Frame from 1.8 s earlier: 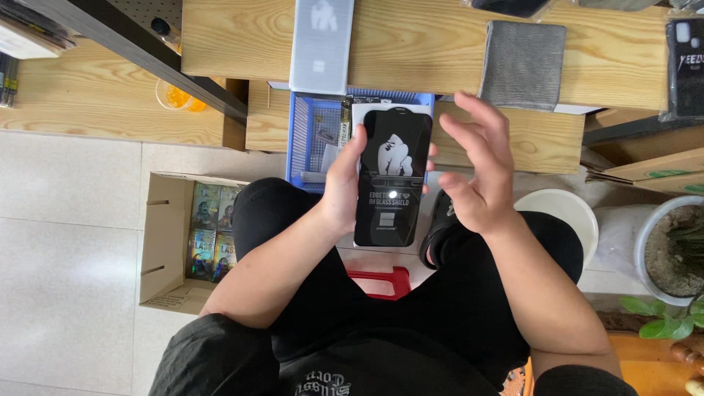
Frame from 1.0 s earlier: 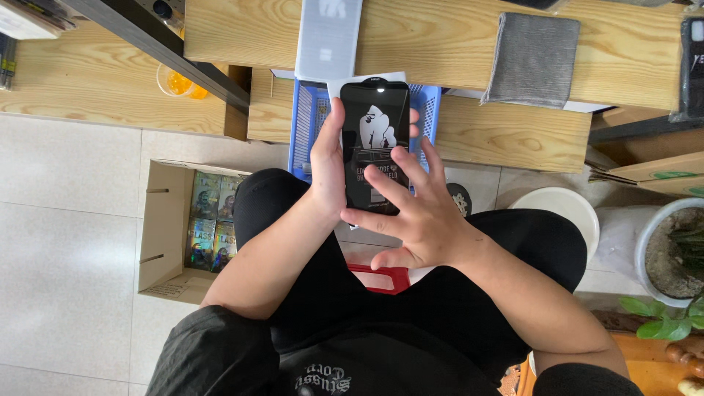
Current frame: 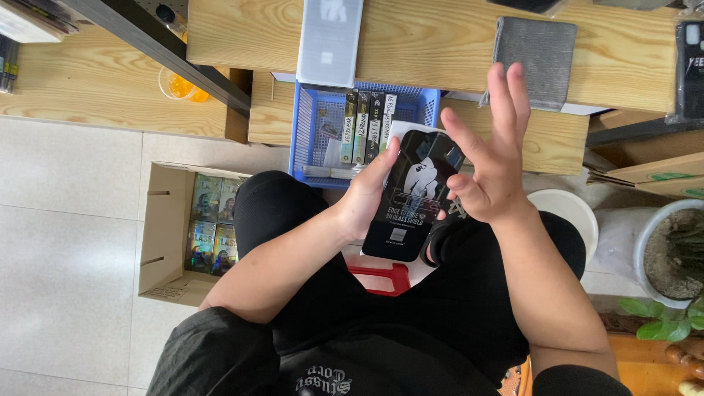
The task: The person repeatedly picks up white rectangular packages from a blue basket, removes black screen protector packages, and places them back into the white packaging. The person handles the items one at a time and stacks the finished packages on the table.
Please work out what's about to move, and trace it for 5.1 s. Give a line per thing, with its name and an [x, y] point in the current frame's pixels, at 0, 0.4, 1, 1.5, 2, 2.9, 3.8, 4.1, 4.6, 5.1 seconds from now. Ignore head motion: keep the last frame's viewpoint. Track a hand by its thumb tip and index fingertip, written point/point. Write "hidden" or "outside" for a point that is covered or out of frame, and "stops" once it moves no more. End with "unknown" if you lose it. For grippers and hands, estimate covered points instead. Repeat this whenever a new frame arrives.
black glass screen protector: [411, 195] [379, 150] [405, 191] [415, 193] [409, 177] [361, 138] [353, 132] [348, 130] [341, 129] [350, 132]
white translucent sleeve: [397, 130] [341, 91] [396, 129] [404, 133] [377, 111] [325, 73] [333, 159] [303, 73] [309, 64] [343, 181]
left hand: [395, 140]/[440, 151] [335, 97]/[408, 106] [396, 134]/[444, 150] [402, 139]/[449, 169] [379, 122]/[442, 136] [313, 89]/[376, 76] [295, 93]/[319, 56] [280, 88]/[314, 49] [273, 87]/[308, 49] [290, 87]/[317, 56]
right hand: [459, 182]/[444, 115] [375, 272]/[341, 226] [420, 217]/[392, 157] [439, 192]/[430, 125] [456, 174]/[455, 105] [432, 213]/[400, 151] [393, 263]/[363, 209] [415, 243]/[385, 190] [426, 237]/[404, 172] [407, 255]/[384, 197]

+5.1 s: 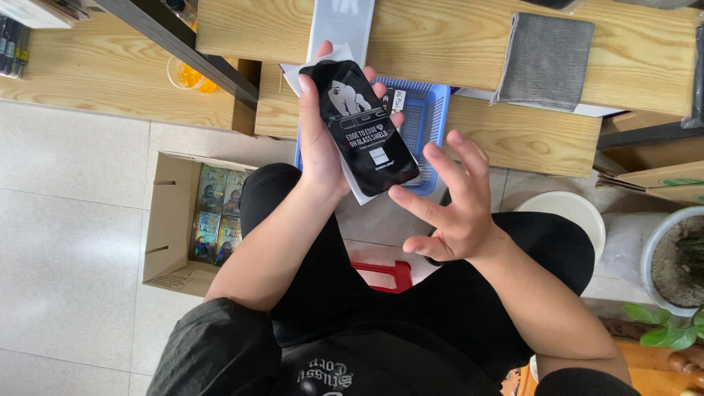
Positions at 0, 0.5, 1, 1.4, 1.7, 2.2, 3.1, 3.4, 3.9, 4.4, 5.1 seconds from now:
black glass screen protector: [359, 126] [389, 146] [427, 189] [434, 173] [436, 160] [513, 153] [501, 151] [500, 152] [556, 132] [539, 123] [451, 127]
white translucent sleeve: [350, 176] [368, 160] [406, 183] [424, 146] [422, 144] [403, 144] [411, 145] [411, 143] [428, 127] [436, 144] [434, 172]
left hand: [300, 79]/[328, 47] [378, 102]/[383, 64] [432, 164]/[445, 111] [461, 193]/[443, 97] [462, 188]/[437, 92] [393, 110]/[409, 136] [405, 118]/[405, 139] [409, 121]/[405, 137] [421, 135]/[417, 137] [408, 151]/[433, 132] [437, 155]/[430, 170]
right hand: [413, 253]/[392, 193] [414, 251]/[382, 198] [457, 208]/[424, 156] [461, 172]/[469, 101] [442, 163]/[441, 104] [600, 123]/[524, 144] [570, 112]/[476, 115] [565, 117]/[473, 117] [641, 146]/[611, 64] [607, 128]/[598, 73] [451, 165]/[477, 108]

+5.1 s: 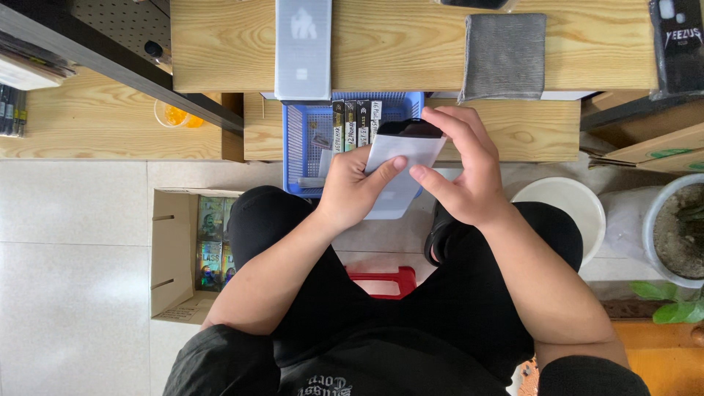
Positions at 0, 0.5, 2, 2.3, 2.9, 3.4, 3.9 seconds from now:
white translucent sleeve: [398, 176] [395, 186] [408, 184] [384, 190] [320, 137] [346, 151] [302, 54]
left hand: [400, 160]/[397, 174] [402, 162]/[402, 176] [411, 159]/[389, 175] [388, 142]/[381, 169] [269, 82]/[290, 104] [266, 77]/[291, 84] [286, 67]/[287, 41]
right hand: [411, 168]/[425, 112] [407, 166]/[414, 137] [425, 141]/[420, 156] [415, 141]/[404, 161] [375, 193]/[373, 200] [370, 187]/[367, 194] [380, 151]/[374, 147]

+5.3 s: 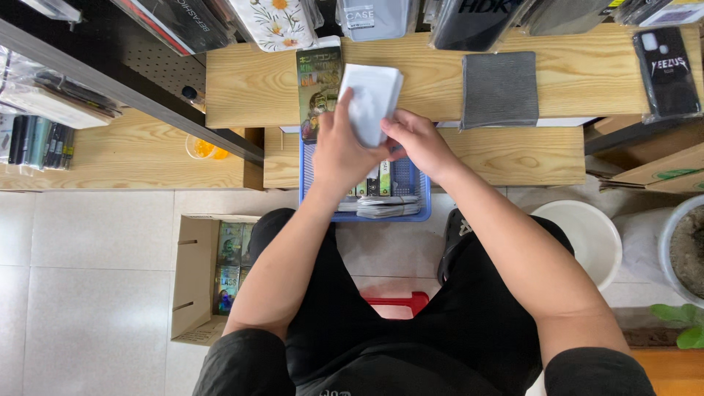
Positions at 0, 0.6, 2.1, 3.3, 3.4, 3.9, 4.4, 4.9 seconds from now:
stack of white sleeved screen protectors: [368, 102] [403, 80] [394, 113] [361, 149] [364, 148] [364, 147] [365, 142] [366, 140]
left hand: [388, 149]/[349, 90] [390, 96]/[383, 73] [386, 128]/[379, 119] [365, 167]/[371, 139] [363, 159]/[367, 139] [357, 155]/[365, 135] [359, 143]/[360, 129] [343, 141]/[349, 132]
right hand: [380, 122]/[373, 121] [407, 96]/[417, 59] [408, 119]/[411, 123] [387, 174]/[377, 194] [387, 175]/[377, 197] [394, 171]/[389, 195] [398, 166]/[388, 188] [404, 163]/[391, 183]

